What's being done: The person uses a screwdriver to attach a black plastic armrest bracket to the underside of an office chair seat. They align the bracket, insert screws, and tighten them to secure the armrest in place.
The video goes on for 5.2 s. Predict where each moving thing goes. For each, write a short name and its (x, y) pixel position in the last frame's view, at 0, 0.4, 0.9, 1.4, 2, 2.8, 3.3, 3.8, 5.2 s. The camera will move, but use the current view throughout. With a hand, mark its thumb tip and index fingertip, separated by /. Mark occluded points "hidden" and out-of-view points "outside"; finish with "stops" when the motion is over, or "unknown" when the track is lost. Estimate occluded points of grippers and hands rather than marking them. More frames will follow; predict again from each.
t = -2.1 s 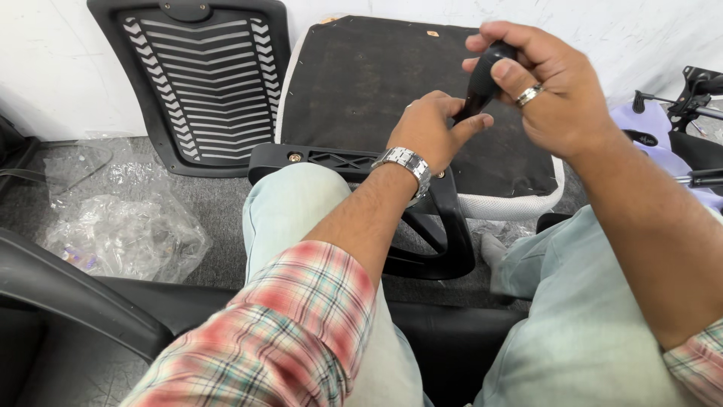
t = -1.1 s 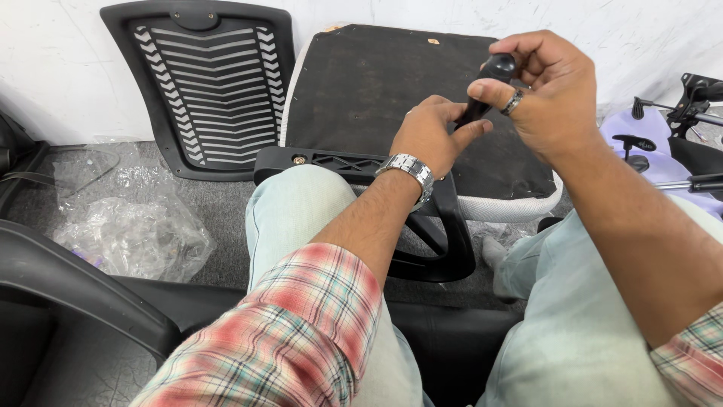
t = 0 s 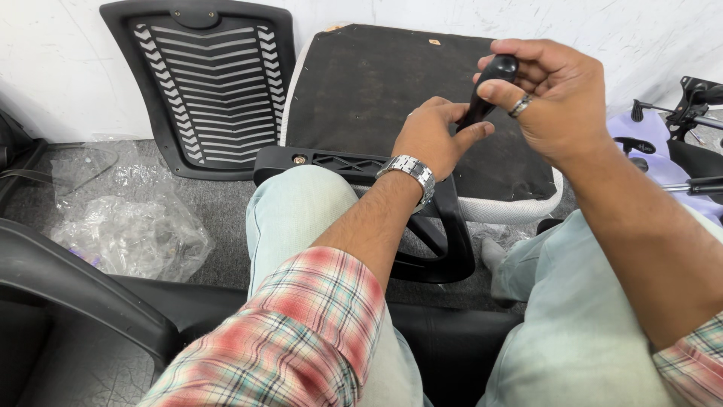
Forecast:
left hand: (492, 130)/(475, 120) (491, 126)/(475, 117) (491, 125)/(475, 120) (489, 124)/(476, 122) (486, 126)/(465, 133) (486, 127)/(467, 131) (486, 124)/(466, 133) (488, 130)/(471, 137) (495, 135)/(468, 132)
right hand: (486, 86)/(494, 48) (494, 90)/(489, 52) (482, 83)/(493, 48) (490, 94)/(479, 50) (470, 84)/(482, 56) (481, 93)/(480, 59) (469, 78)/(482, 55) (486, 94)/(479, 66) (476, 97)/(479, 64)

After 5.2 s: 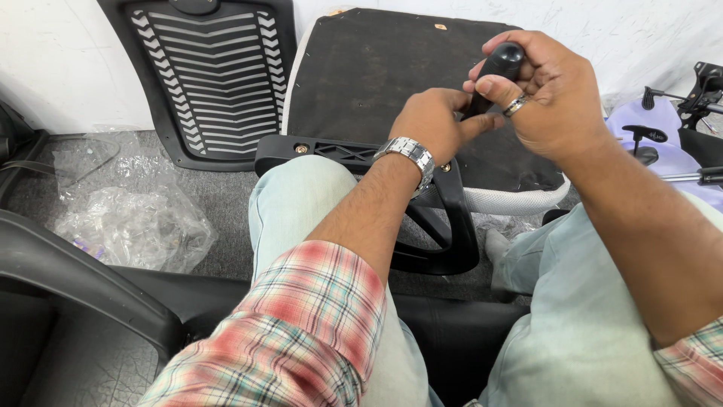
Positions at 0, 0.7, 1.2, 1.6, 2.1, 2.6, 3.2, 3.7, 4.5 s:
black-handled flat screwdriver: (480, 99) (483, 92) (484, 96) (480, 96) (479, 98) (562, 147) (560, 223) (554, 226) (555, 220)
office chair seat with black underside: (420, 107) (420, 107) (420, 107) (420, 107) (420, 107) (426, 107) (421, 113) (433, 131) (429, 148)
black plastic armrest with bracket: (364, 158) (364, 157) (362, 158) (361, 158) (366, 159) (376, 161) (373, 163) (342, 147) (314, 107)
left hand: (503, 123)/(474, 120) (493, 115)/(474, 106) (492, 121)/(477, 113) (487, 122)/(474, 110) (484, 118)/(467, 111) (480, 188)/(434, 188) (454, 204)/(413, 193) (394, 214)/(379, 192) (306, 152)/(297, 149)
right hand: (484, 83)/(487, 49) (499, 74)/(496, 27) (491, 82)/(492, 49) (480, 74)/(491, 48) (475, 72)/(493, 46) (562, 87)/(568, 76) (505, 174)/(524, 165) (497, 178)/(523, 193) (504, 167)/(524, 183)

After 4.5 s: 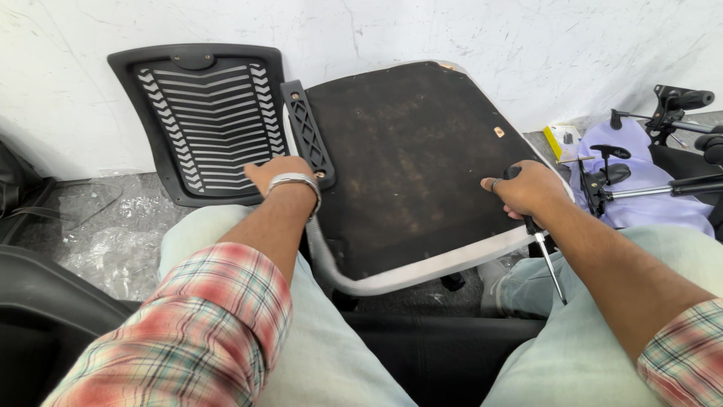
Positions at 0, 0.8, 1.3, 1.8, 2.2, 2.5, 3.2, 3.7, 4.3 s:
black-handled flat screwdriver: (535, 231) (548, 232) (542, 236) (526, 247) (499, 254) (484, 259) (503, 213) (495, 220) (464, 258)
office chair seat with black underside: (412, 170) (410, 171) (406, 169) (391, 164) (382, 158) (375, 156) (378, 157) (388, 160) (385, 165)
black plastic armrest with bracket: (307, 138) (309, 137) (309, 133) (308, 116) (312, 93) (311, 89) (319, 88) (323, 86) (347, 82)
left hand: (301, 179)/(293, 176) (438, 279)/(423, 206) (405, 275)/(439, 224) (365, 252)/(402, 210) (309, 245)/(296, 200) (302, 215)/(259, 230) (360, 209)/(293, 233) (360, 211)/(291, 229) (336, 203)/(266, 212)
right hand: (484, 184)/(505, 198) (503, 186)/(520, 201) (486, 195)/(513, 214) (459, 212)/(495, 224) (430, 232)/(475, 246) (413, 248)/(459, 261) (473, 164)/(484, 178) (477, 170)/(488, 183) (458, 199)/(464, 213)

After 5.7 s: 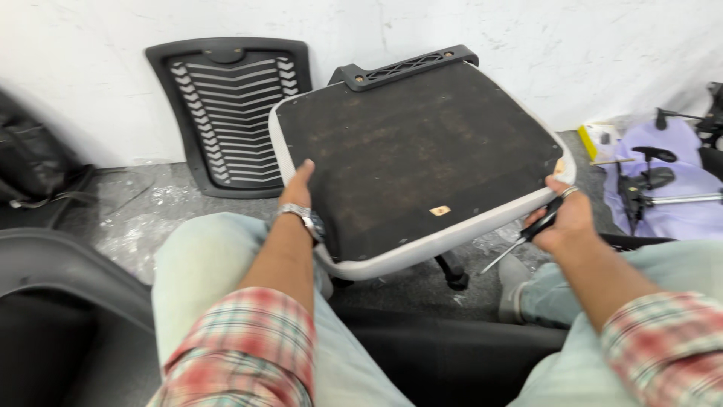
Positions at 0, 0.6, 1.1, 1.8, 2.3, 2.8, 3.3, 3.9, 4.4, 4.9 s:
black-handled flat screwdriver: (531, 231) (522, 269) (565, 270) (576, 250) (576, 255) (581, 255) (569, 248) (561, 249) (568, 199) (488, 198)
office chair seat with black underside: (418, 158) (420, 161) (420, 162) (421, 161) (429, 146) (424, 138) (425, 139) (416, 140) (417, 147) (424, 152)
black plastic armrest with bracket: (395, 72) (428, 75) (426, 76) (425, 76) (448, 65) (457, 66) (457, 69) (453, 70) (459, 75) (459, 75)
left hand: (314, 157)/(304, 169) (321, 186)/(273, 205) (310, 191)/(272, 213) (323, 186)/(291, 219) (330, 172)/(296, 200) (313, 156)/(286, 185) (302, 167)/(303, 192) (290, 169)/(291, 195) (383, 179)/(369, 164) (435, 205)/(432, 191)
right hand: (551, 178)/(552, 188) (537, 218)/(538, 228) (556, 203)/(559, 228) (549, 190)/(559, 212) (564, 197)/(567, 214) (558, 188)/(563, 214) (555, 181)/(562, 203) (542, 183)/(552, 207) (564, 148)/(558, 163) (481, 170)/(476, 178)

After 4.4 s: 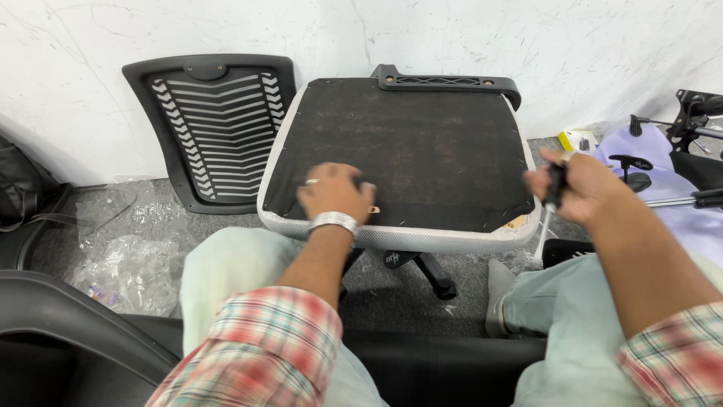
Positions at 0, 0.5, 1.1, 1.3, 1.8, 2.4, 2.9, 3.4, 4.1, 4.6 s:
black-handled flat screwdriver: (551, 203) (473, 205) (471, 187) (482, 170) (485, 183) (461, 206) (492, 220) (561, 239) (691, 308) outside
left hand: (368, 189)/(352, 174) (420, 214)/(417, 200) (433, 213)/(432, 199) (420, 220)/(408, 204) (452, 211)/(435, 197) (453, 182)/(448, 207) (487, 172)/(486, 189) (563, 159)/(573, 193) (696, 214)/(703, 250) outside
right hand: (545, 154)/(540, 168) (464, 177)/(460, 185) (462, 183)/(452, 192) (485, 182)/(473, 182) (474, 209)/(469, 211) (465, 234)/(458, 237) (519, 187)/(501, 199) (563, 189)/(552, 197) (670, 259)/(650, 239) (718, 321)/(698, 287)

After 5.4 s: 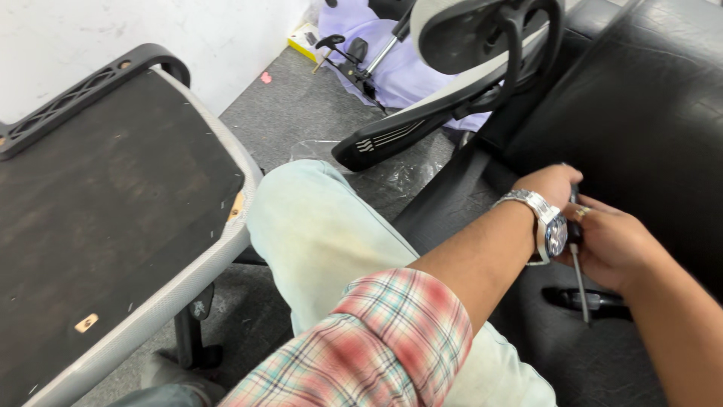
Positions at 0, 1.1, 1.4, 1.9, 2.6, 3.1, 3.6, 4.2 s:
black-handled flat screwdriver: (574, 240) (603, 257) (597, 255) (597, 255) hidden hidden hidden hidden
black-handled Phillips screwdriver: (599, 302) (599, 302) (599, 302) (599, 277) (597, 256) (514, 232) (495, 232) (499, 234)
left hand: (578, 168)/(576, 188) (585, 223)/(579, 237) (573, 208)/(568, 222) (522, 171)/(522, 186) (554, 196)/(546, 209) (528, 183)/(531, 202) (509, 202)/(504, 201) (513, 192)/(513, 205)
right hand: (566, 205)/(549, 199) (606, 293)/(631, 271) (594, 320)/(596, 279) (596, 299)/(620, 277) (595, 223)/(587, 239) (578, 199)/(564, 198) (521, 230)/(519, 214) (525, 203)/(520, 204)

